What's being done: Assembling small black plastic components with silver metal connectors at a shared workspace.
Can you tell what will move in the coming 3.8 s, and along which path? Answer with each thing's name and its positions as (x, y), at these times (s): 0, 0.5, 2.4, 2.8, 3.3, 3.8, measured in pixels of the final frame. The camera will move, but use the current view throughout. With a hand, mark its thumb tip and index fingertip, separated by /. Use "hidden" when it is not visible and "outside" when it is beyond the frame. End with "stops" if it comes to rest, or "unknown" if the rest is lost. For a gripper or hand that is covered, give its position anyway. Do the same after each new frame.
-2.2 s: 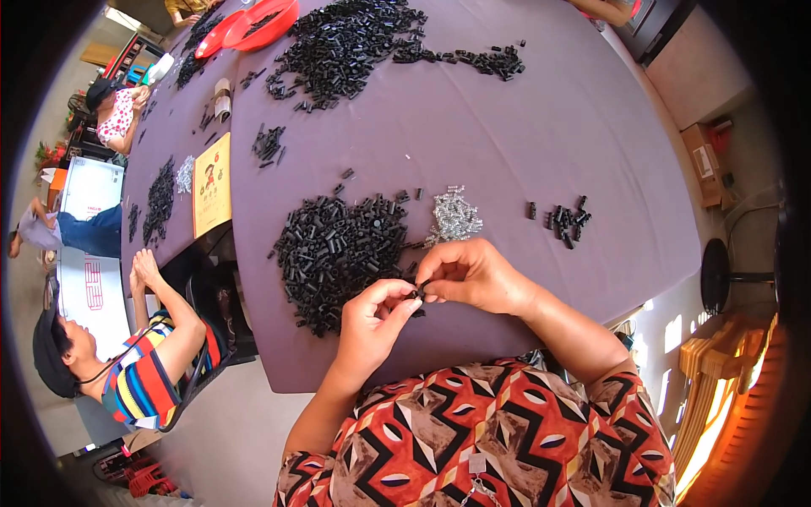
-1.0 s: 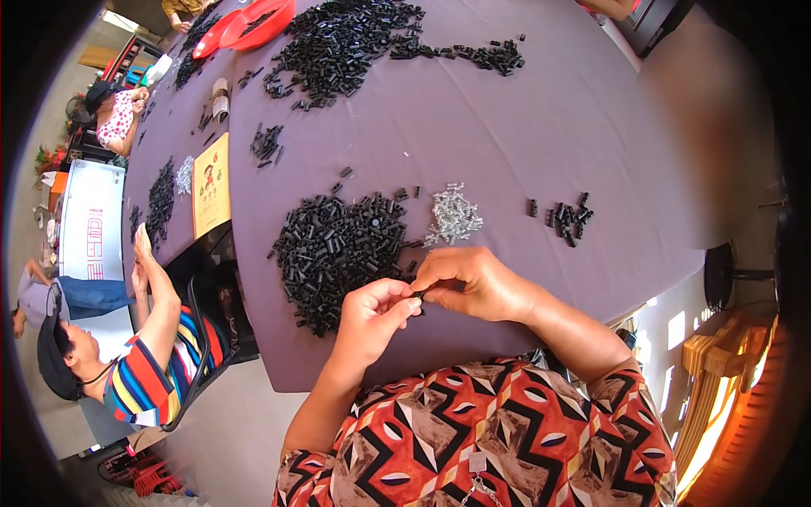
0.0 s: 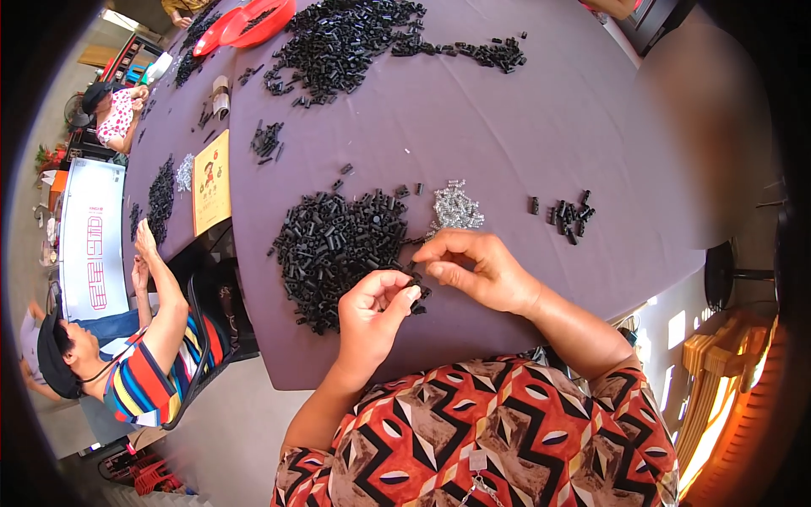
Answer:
small black plastic tube component: (413, 283) (420, 283) (430, 295) (530, 227) (522, 233) (539, 228)
left hand: (413, 292)/(411, 283) (419, 292)/(414, 284) (417, 291)/(433, 284) (396, 288)/(394, 277) (414, 281)/(411, 266) (403, 286)/(403, 273)
right hand: (428, 273)/(419, 263) (429, 287)/(421, 277) (427, 309)/(413, 274) (528, 240)/(525, 206) (529, 245)/(527, 207) (543, 238)/(538, 217)

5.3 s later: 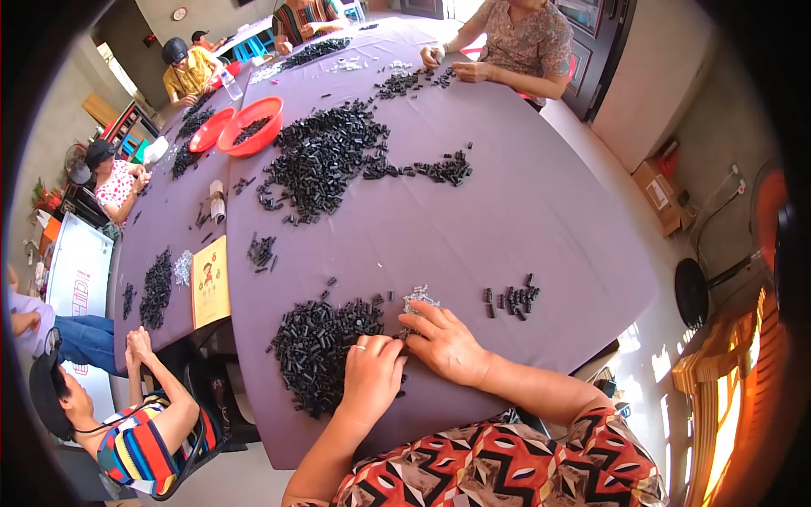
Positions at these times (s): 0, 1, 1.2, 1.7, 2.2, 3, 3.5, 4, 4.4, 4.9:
left hand: (403, 358)/(401, 343) (411, 355)/(406, 340) (409, 357)/(407, 348) (410, 362)/(407, 359) (393, 352)/(389, 346) (378, 308)/(373, 300) (381, 314)/(376, 306) (375, 318)/(371, 308) (385, 324)/(383, 315) (373, 334)/(369, 329)
right hand: (416, 351)/(413, 341) (418, 351)/(415, 343) (418, 352)/(413, 342) (420, 352)/(413, 342) (434, 325)/(429, 319) (438, 317)/(435, 312) (435, 321)/(431, 316) stops

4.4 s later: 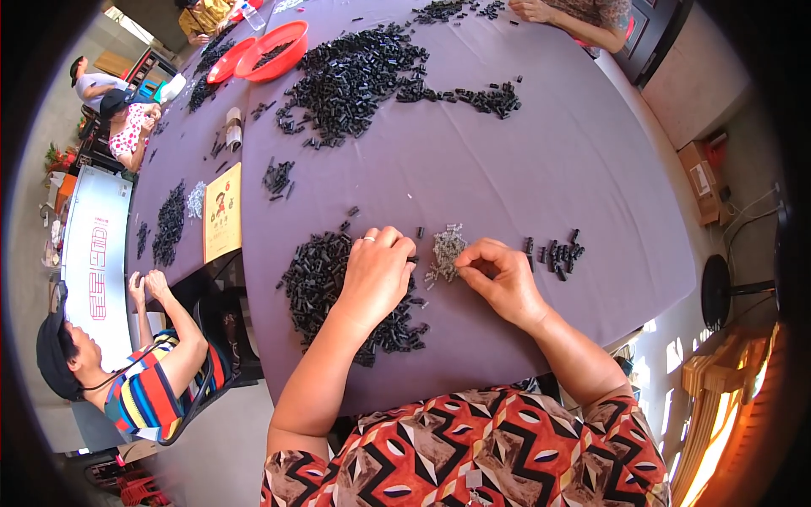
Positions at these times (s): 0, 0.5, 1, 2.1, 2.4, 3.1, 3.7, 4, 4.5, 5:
small black plastic tube component: hidden hidden hidden hidden hidden (421, 301) (439, 294) (437, 293) (441, 298) (437, 290)
left hand: (409, 265)/(408, 255) (394, 276)/(390, 271) (390, 251)/(391, 239) (367, 304)/(364, 289) (375, 308)/(375, 296) (413, 306)/(418, 299) (431, 294)/(439, 292) (428, 291)/(435, 289) (441, 308)/(441, 296) (430, 286)/(436, 282)
right hand: (464, 272)/(459, 266) (461, 271)/(458, 267) (462, 270)/(459, 264) (462, 271)/(459, 266) (462, 271)/(459, 266) (477, 251)/(475, 246) (450, 291)/(448, 287) stops

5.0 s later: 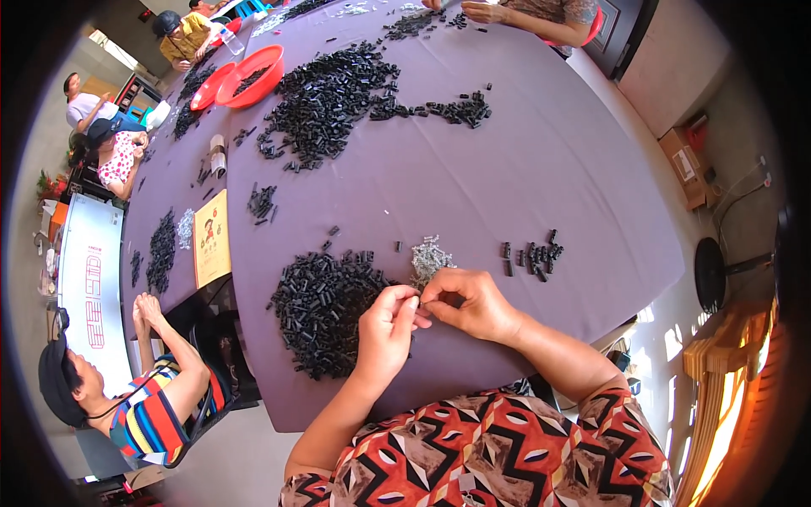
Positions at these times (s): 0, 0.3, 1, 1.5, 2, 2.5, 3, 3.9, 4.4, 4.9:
small black plastic tube component: (419, 302) (421, 303) (421, 313) (413, 347) (396, 339) (392, 342) (400, 340) (410, 340) (406, 331) (407, 332)
left hand: (412, 298)/(418, 294) (414, 301)/(419, 296) (415, 317)/(418, 308) (414, 356)/(414, 346) (399, 348)/(399, 335) (394, 349)/(395, 337) (401, 349)/(400, 338) (406, 342)/(407, 334) stops
right hand: (430, 306)/(426, 302) (431, 303)/(430, 298) (429, 315)/(427, 306) (429, 333)/(422, 323) (422, 324)/(414, 314) (420, 340)/(413, 333) (418, 338)/(413, 330) (422, 339)/(420, 335) (415, 339)/(411, 327) (418, 332)/(416, 326)

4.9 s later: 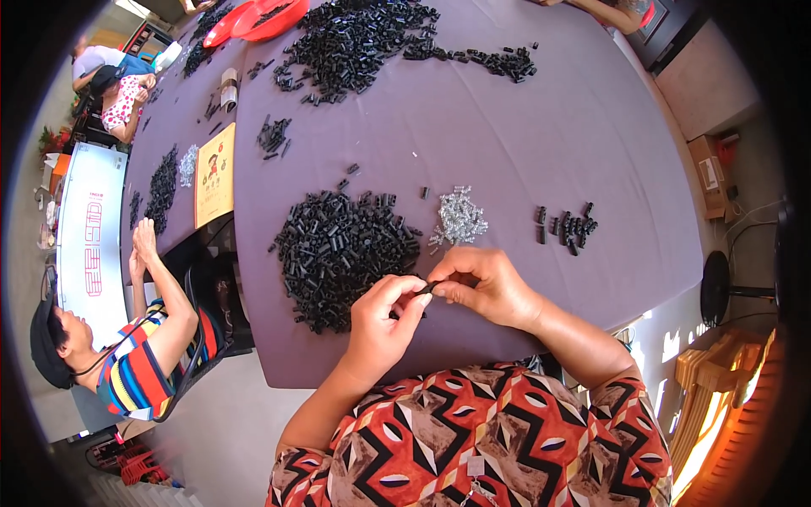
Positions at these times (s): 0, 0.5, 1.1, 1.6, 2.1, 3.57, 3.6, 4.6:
small black plastic tube component: (426, 289) (435, 280) (444, 285) (450, 286) (449, 277) (537, 194) stops
left hand: (424, 297)/(422, 287) (429, 287)/(432, 278) (432, 285)/(450, 285) (435, 287)/(449, 287) (428, 277)/(441, 272) (430, 289)/(426, 274) (430, 289)/(425, 275) (418, 280)/(418, 264)
right hand: (436, 291)/(435, 283) (430, 306)/(423, 256) (436, 303)/(431, 269) (439, 301)/(441, 274) (440, 284)/(445, 253) (439, 251)/(440, 205) (439, 252)/(439, 209) (460, 275)/(456, 268)

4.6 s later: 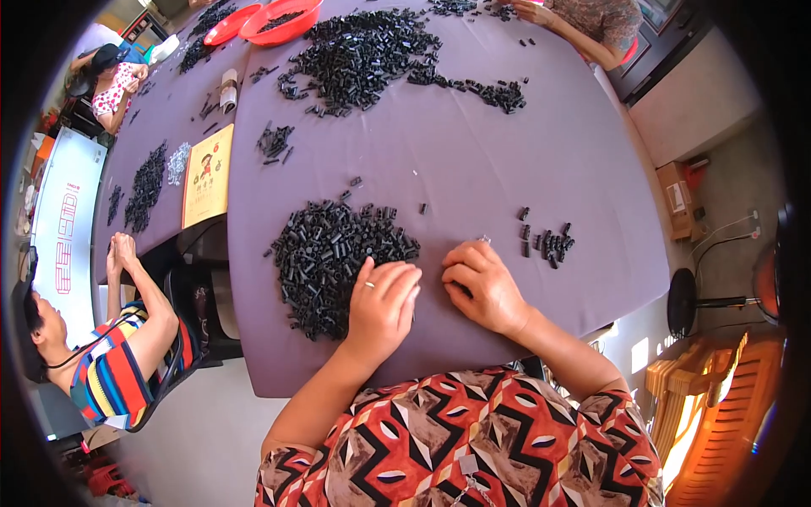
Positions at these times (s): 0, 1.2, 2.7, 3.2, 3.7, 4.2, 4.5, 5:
small black plastic tube component: hidden hidden (428, 296) (431, 322) (431, 319) (418, 318) (418, 325) (423, 329)
left hand: (413, 290)/(416, 275) (412, 213)/(409, 202) (425, 302)/(433, 290) (428, 330)/(439, 320) (426, 324)/(435, 316) (412, 324)/(423, 313) (414, 329)/(425, 319) (417, 334)/(426, 324)
right hand: (452, 286)/(450, 279) (451, 272)/(455, 247) (506, 216)/(503, 209) (522, 247)/(522, 231) (520, 239)/(520, 223) (471, 306)/(465, 291) (473, 323)/(463, 307) (473, 324)/(463, 304)

